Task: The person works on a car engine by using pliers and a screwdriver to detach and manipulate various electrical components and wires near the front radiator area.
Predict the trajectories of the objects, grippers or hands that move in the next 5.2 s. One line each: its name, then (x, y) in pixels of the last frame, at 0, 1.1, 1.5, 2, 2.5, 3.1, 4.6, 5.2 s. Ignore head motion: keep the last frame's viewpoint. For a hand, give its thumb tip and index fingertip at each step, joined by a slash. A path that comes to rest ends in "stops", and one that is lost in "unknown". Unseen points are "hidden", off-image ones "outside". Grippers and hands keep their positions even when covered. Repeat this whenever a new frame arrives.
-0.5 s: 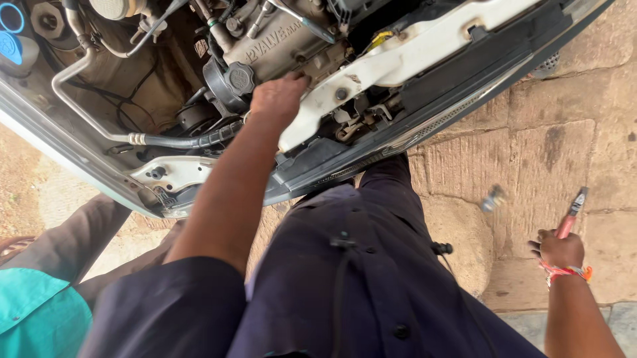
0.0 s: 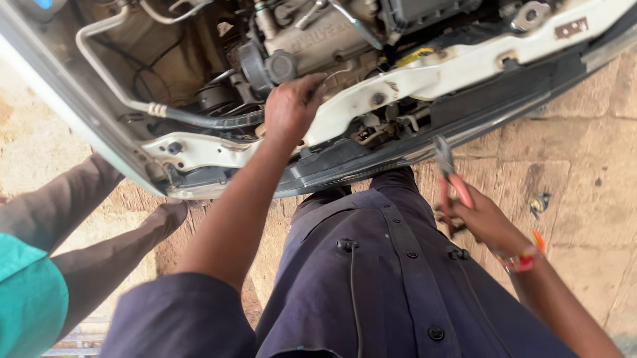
red-handled pliers: (449, 179) (335, 127) (336, 127) (337, 131) (342, 128) (343, 126) (344, 130) (347, 120)
thin white wire: (334, 75) (276, 111) (277, 109) (279, 107) (282, 108) (283, 107) (293, 105) hidden
left hand: (325, 90)/(322, 80) (319, 112)/(315, 102) (319, 112)/(314, 104) (321, 119)/(316, 108) (319, 109)/(318, 108) (322, 110)/(320, 109) (322, 116)/(322, 111) (327, 99)/(326, 103)
right hand: (450, 206)/(445, 178) (339, 167)/(331, 132) (340, 163)/(338, 125) (344, 164)/(337, 135) (359, 156)/(349, 108) (359, 155)/(348, 109) (353, 164)/(341, 130) (362, 153)/(356, 102)

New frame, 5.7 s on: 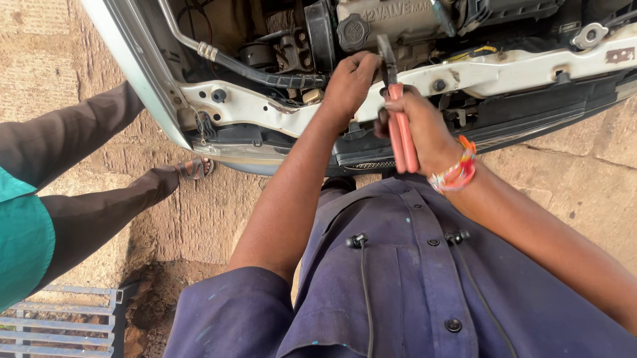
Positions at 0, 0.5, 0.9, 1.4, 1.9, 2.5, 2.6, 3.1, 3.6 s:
red-handled pliers: (395, 97) (392, 83) (483, 101) (429, 43) (420, 42) (415, 41) (415, 41) hidden hidden
thin white wire: hidden (346, 81) (345, 77) (344, 71) (350, 68) hidden hidden hidden hidden
left hand: (377, 56)/(383, 70) (328, 62)/(340, 75) (343, 49)/(350, 55) (344, 43)/(333, 48) (347, 42)/(339, 49) (333, 25)/(326, 30) (329, 29)/(317, 28) (503, 63)/(509, 21) outside
right hand: (392, 98)/(384, 98) (397, 39)/(398, 69) (470, 91)/(473, 94) (419, 66)/(438, 50) (402, 56)/(420, 48) (478, 155)/(489, 157) (483, 195)/(494, 198) (505, 229)/(505, 239) outside

